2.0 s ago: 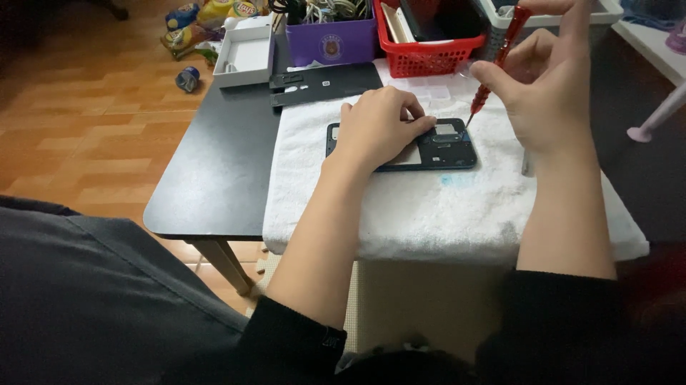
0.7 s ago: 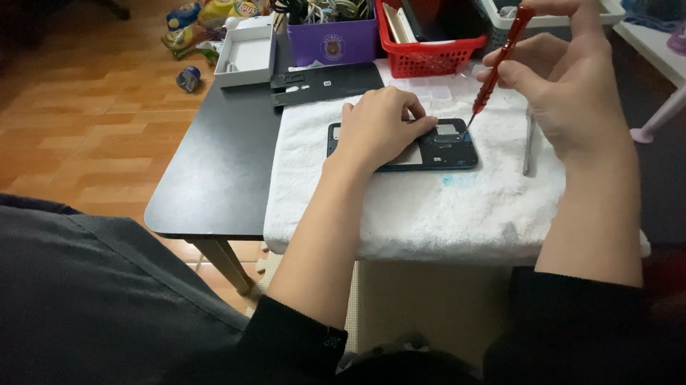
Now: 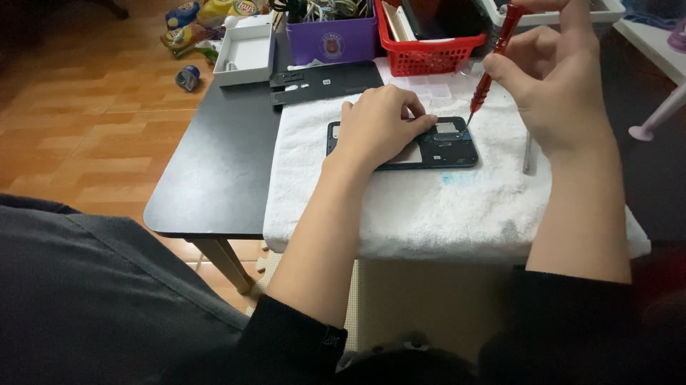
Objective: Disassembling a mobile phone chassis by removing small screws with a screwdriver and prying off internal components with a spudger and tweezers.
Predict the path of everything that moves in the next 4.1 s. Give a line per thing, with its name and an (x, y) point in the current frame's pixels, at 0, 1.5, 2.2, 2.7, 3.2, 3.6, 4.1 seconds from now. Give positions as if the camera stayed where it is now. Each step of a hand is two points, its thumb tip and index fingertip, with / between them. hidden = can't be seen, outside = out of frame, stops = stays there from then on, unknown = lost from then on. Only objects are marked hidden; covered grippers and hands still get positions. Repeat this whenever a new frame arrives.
right hand: (488, 59)/(515, 6) (482, 53)/(518, 8) (491, 57)/(515, 8) (477, 55)/(522, 5) (485, 59)/(517, 9) (475, 58)/(514, 11) (474, 54)/(513, 10)

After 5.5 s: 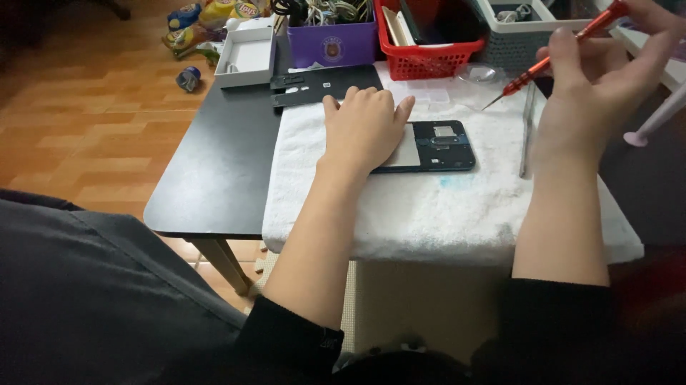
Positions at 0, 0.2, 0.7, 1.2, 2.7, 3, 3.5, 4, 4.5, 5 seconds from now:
red precision screwdriver: (555, 57) (558, 55) (562, 56) (551, 62) (496, 78) (489, 82) (469, 81) (477, 83) (471, 82) (480, 82)
black phone chassis: (401, 148) (400, 148) (393, 139) (398, 151) (377, 136) stops
left hand: (409, 99)/(385, 127) (405, 103)/(383, 134) (393, 91)/(378, 130) (389, 112)/(386, 137) (391, 108)/(377, 118) (394, 108)/(378, 121) (394, 109)/(379, 120) (394, 108)/(380, 118) (388, 102)/(377, 119) (384, 101)/(375, 121)
right hand: (564, 29)/(622, 6) (570, 29)/(624, 11) (576, 29)/(632, 10) (562, 37)/(617, 14) (496, 58)/(542, 27) (485, 63)/(532, 33) (469, 81)/(492, 31) (461, 72)/(501, 29) (473, 79)/(489, 34) (470, 77)/(508, 33)

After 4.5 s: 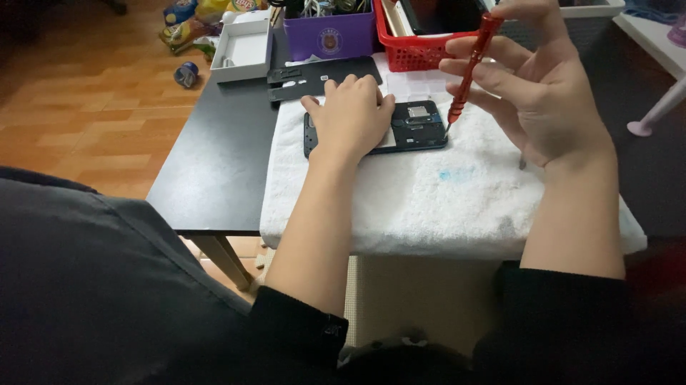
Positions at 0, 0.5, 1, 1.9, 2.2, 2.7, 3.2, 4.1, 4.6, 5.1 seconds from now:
left hand: (385, 94)/(375, 112) (381, 94)/(373, 114) (384, 94)/(374, 114) (384, 94)/(374, 113) (384, 93)/(374, 114) (381, 94)/(371, 113) (376, 85)/(374, 118) (361, 115)/(376, 122) (379, 87)/(374, 106) (379, 87)/(374, 113)
right hand: (471, 70)/(488, 22) (468, 68)/(507, 20) (465, 69)/(485, 16) (444, 66)/(488, 13) (463, 73)/(474, 19) (454, 66)/(497, 16) (459, 77)/(468, 19) (460, 66)/(490, 23) (458, 70)/(474, 24) (448, 68)/(479, 21)

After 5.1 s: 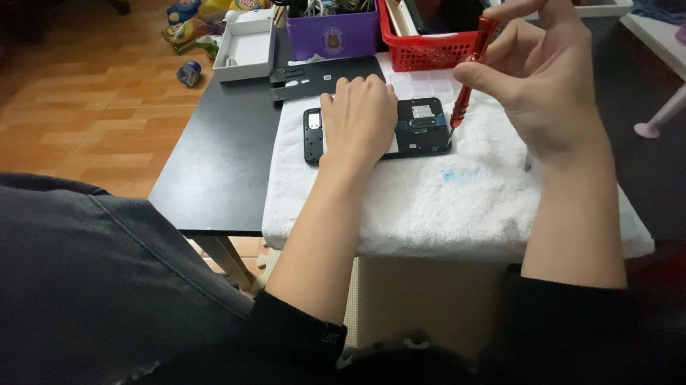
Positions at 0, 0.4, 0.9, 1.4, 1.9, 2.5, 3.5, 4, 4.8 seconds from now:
left hand: (382, 87)/(377, 113) (383, 91)/(378, 111) (380, 95)/(377, 114) (378, 96)/(378, 114) (377, 96)/(377, 111) (374, 101)/(378, 117) (378, 98)/(378, 113) (379, 96)/(377, 114) (374, 102)/(379, 117)
right hand: (453, 68)/(485, 21) (460, 80)/(480, 20) (465, 78)/(496, 23) (468, 68)/(490, 24) (464, 73)/(489, 18) (464, 80)/(490, 19) (457, 80)/(483, 21) (449, 72)/(487, 16) (458, 73)/(479, 21)

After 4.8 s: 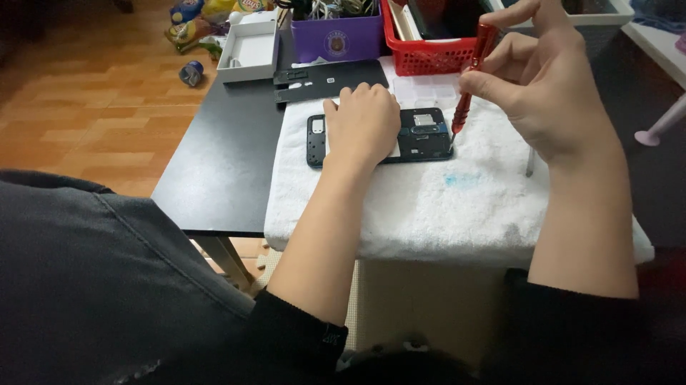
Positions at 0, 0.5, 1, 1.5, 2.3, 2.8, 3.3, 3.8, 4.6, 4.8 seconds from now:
red precision screwdriver: (471, 83) (473, 85) (474, 83) (471, 84) (471, 85) (471, 86) (468, 83) (458, 88) (440, 92) (446, 90)
left hand: (377, 106)/(382, 120) (376, 106)/(381, 122) (373, 108)/(382, 122) (377, 106)/(382, 118) (379, 103)/(382, 118) (374, 110)/(384, 119) (371, 120)/(382, 121) (377, 107)/(383, 120) (380, 104)/(383, 116) (375, 108)/(384, 117)
right hand: (462, 79)/(484, 28) (456, 76)/(493, 30) (462, 79)/(489, 34) (465, 88)/(483, 30) (455, 88)/(488, 31) (451, 83)/(492, 31) (454, 69)/(498, 23) (443, 74)/(487, 29) (433, 85)/(456, 34) (428, 74)/(467, 31)

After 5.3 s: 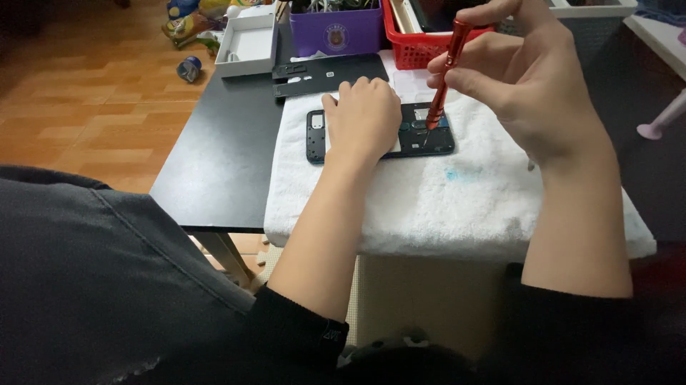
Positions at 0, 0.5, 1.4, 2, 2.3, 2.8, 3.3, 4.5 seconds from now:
right hand: (446, 74)/(461, 26) (422, 73)/(465, 20) (430, 65)/(474, 19) (440, 78)/(454, 17) (445, 77)/(465, 18) (424, 77)/(465, 18) (446, 77)/(461, 21) (436, 74)/(459, 24)

